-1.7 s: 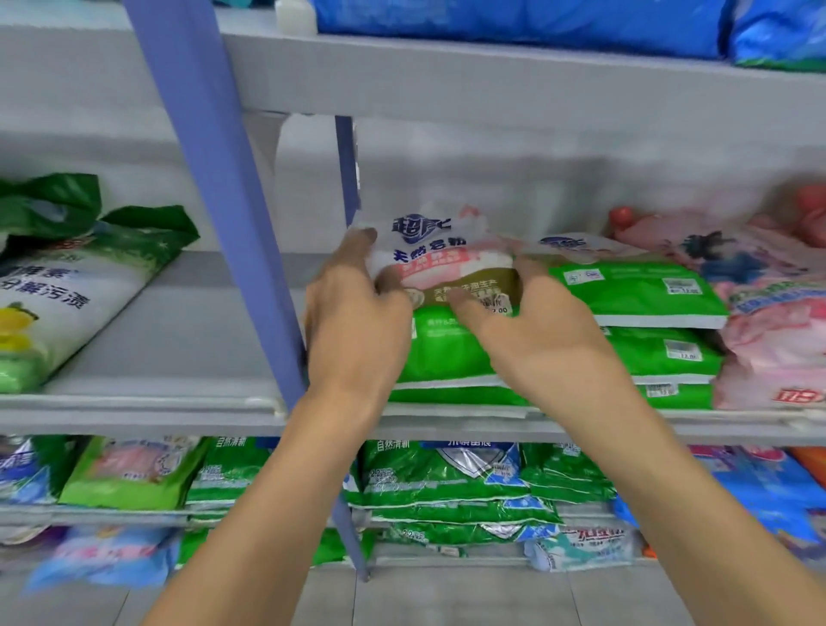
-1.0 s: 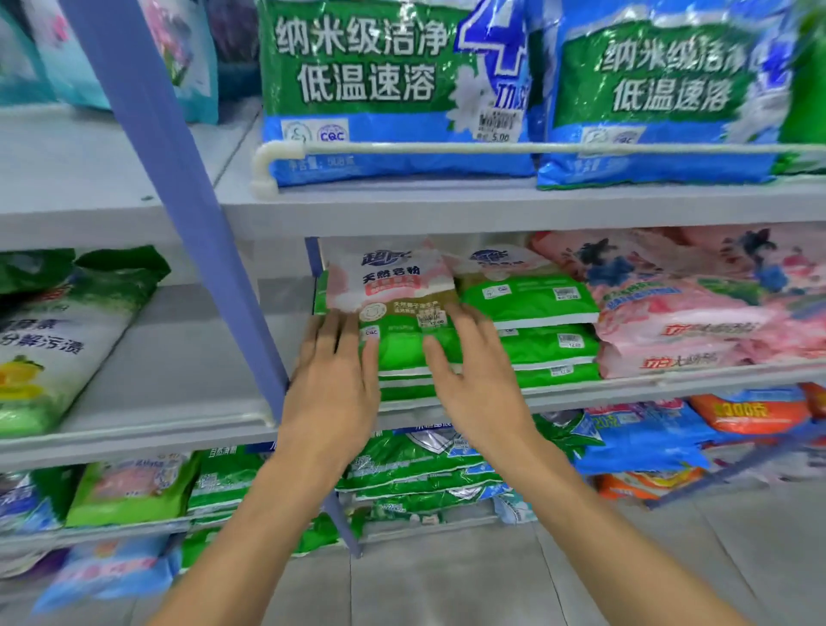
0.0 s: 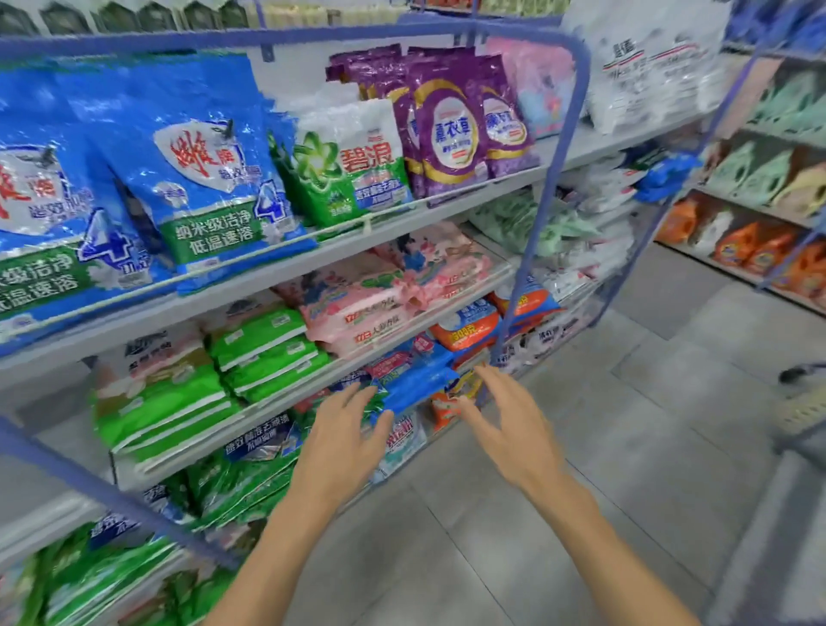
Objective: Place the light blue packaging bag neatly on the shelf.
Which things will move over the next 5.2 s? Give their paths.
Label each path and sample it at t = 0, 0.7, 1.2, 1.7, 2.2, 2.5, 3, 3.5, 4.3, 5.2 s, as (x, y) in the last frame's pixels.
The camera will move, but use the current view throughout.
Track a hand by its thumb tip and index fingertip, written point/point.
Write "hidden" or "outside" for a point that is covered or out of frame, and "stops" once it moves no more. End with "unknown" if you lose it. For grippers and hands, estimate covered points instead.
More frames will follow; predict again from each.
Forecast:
purple lavender detergent bag: hidden (555, 198) (555, 198) (555, 198) (555, 198) (555, 198) (555, 198) (553, 193) (608, 206) (633, 184)
left hand: (389, 409)/(373, 380) (591, 323)/(575, 300) (645, 258)/(630, 249) (660, 226)/(640, 219) (628, 205)/(608, 200) (619, 203)/(599, 200) (589, 201)/(581, 204) (556, 204)/(550, 214) (633, 215)/(599, 212) (654, 185)/(631, 186)
right hand: (462, 399)/(475, 367) (648, 325)/(655, 309) (693, 258)/(697, 255) (703, 219)/(698, 216) (656, 198)/(647, 197) (628, 194)/(618, 194) (590, 197)/(587, 202) (578, 202)/(571, 205) (620, 201)/(607, 206) (650, 172)/(627, 179)

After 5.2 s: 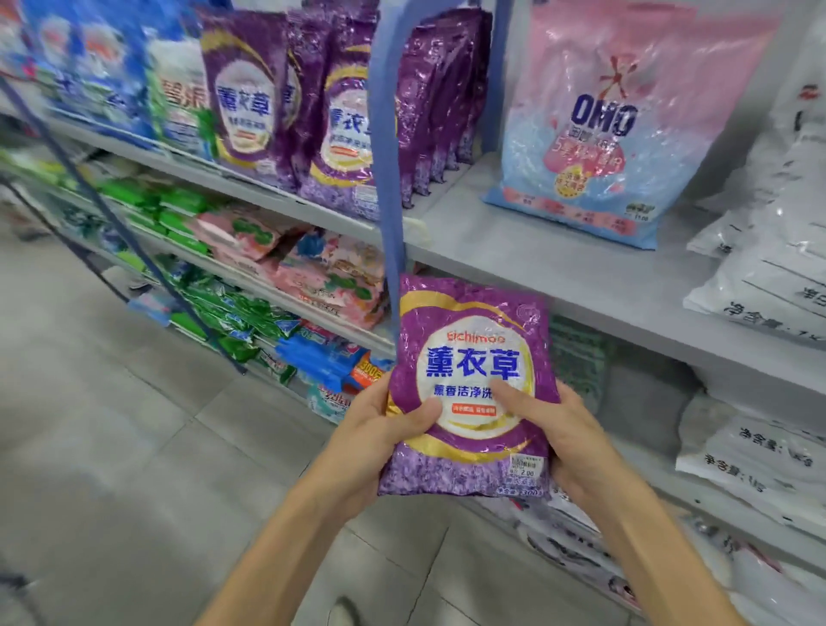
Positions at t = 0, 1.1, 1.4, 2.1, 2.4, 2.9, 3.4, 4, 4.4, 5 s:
purple lavender detergent bag: (471, 385) (325, 115) (347, 121) (336, 120) (340, 121) (335, 118) (348, 122) (342, 121) stops
left hand: (444, 410)/(442, 374) (292, 94)/(301, 95) (314, 95)/(321, 100) (311, 156)/(304, 106) (315, 173)/(292, 109) (311, 191)/(283, 120) (318, 186)/(297, 123) (286, 209)/(286, 161) (271, 308)/(281, 268) (384, 399)/(392, 357)
right hand: (489, 392)/(487, 371) (321, 115)/(341, 106) (353, 124)/(365, 111) (345, 131)/(367, 128) (378, 136)/(375, 152) (327, 188)/(379, 161) (346, 195)/(378, 159) (312, 219)/(359, 196) (329, 326)/(391, 306) (467, 438)/(521, 421)

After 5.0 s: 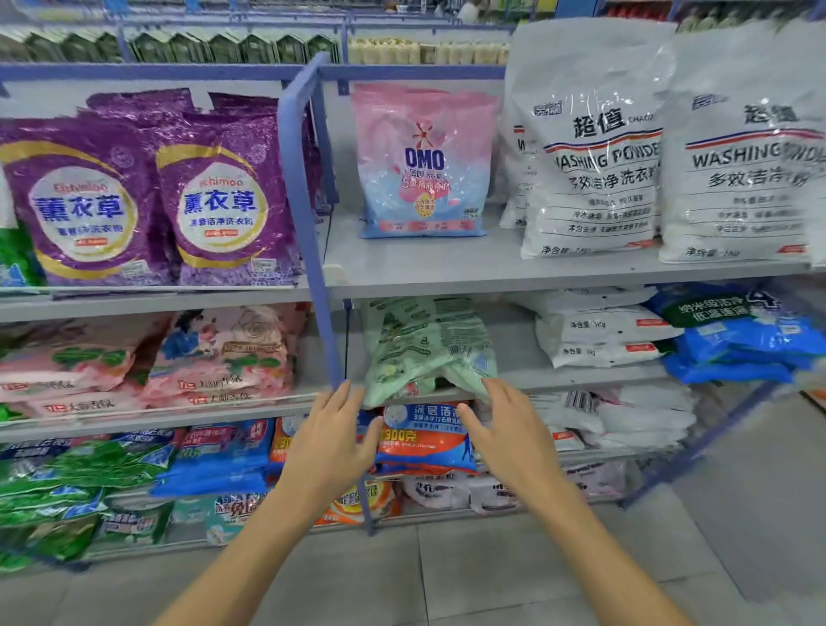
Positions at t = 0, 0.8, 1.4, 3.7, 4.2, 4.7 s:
light green panda detergent bag: (429, 346) (438, 336) (437, 357) (463, 371) (445, 360) (441, 371)
left hand: (382, 415)/(364, 383) (407, 414)/(396, 364) (378, 431)/(391, 378) (414, 334)/(419, 354) (410, 342)/(402, 341) (392, 304)/(389, 314)
right hand: (462, 402)/(482, 373) (474, 402)/(470, 343) (497, 428)/(469, 377) (491, 344)/(491, 357) (480, 352)/(476, 338) (466, 302)/(467, 310)

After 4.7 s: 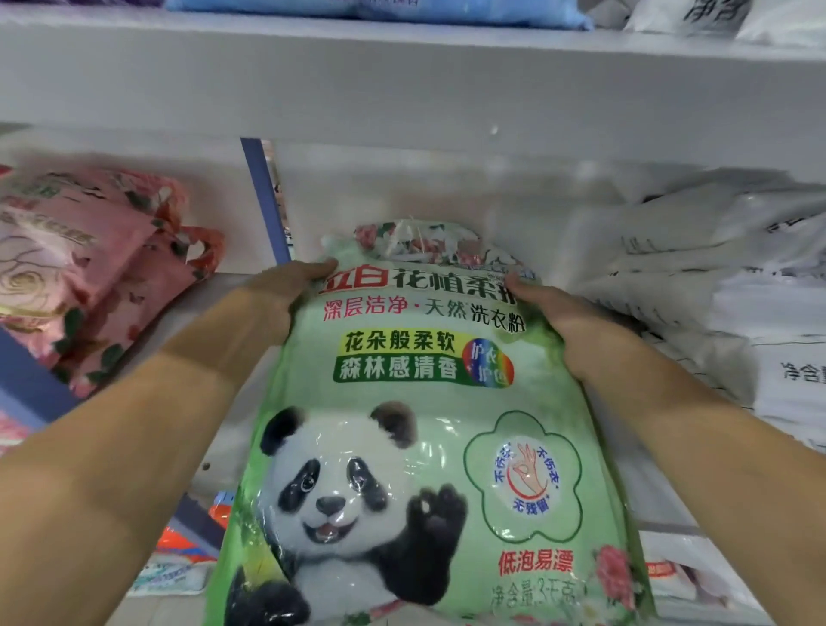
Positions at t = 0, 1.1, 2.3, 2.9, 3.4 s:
light green panda detergent bag: (426, 419) (434, 409) (415, 389) (413, 393) (400, 421)
left hand: (343, 267)/(338, 288) (364, 316)/(353, 310) (417, 609)/(348, 371) (403, 563)/(358, 366) outside/(298, 491)
right hand: (499, 278)/(499, 299) (494, 336)/(489, 326) (456, 620)/(507, 397) (462, 564)/(493, 395) outside/(506, 482)

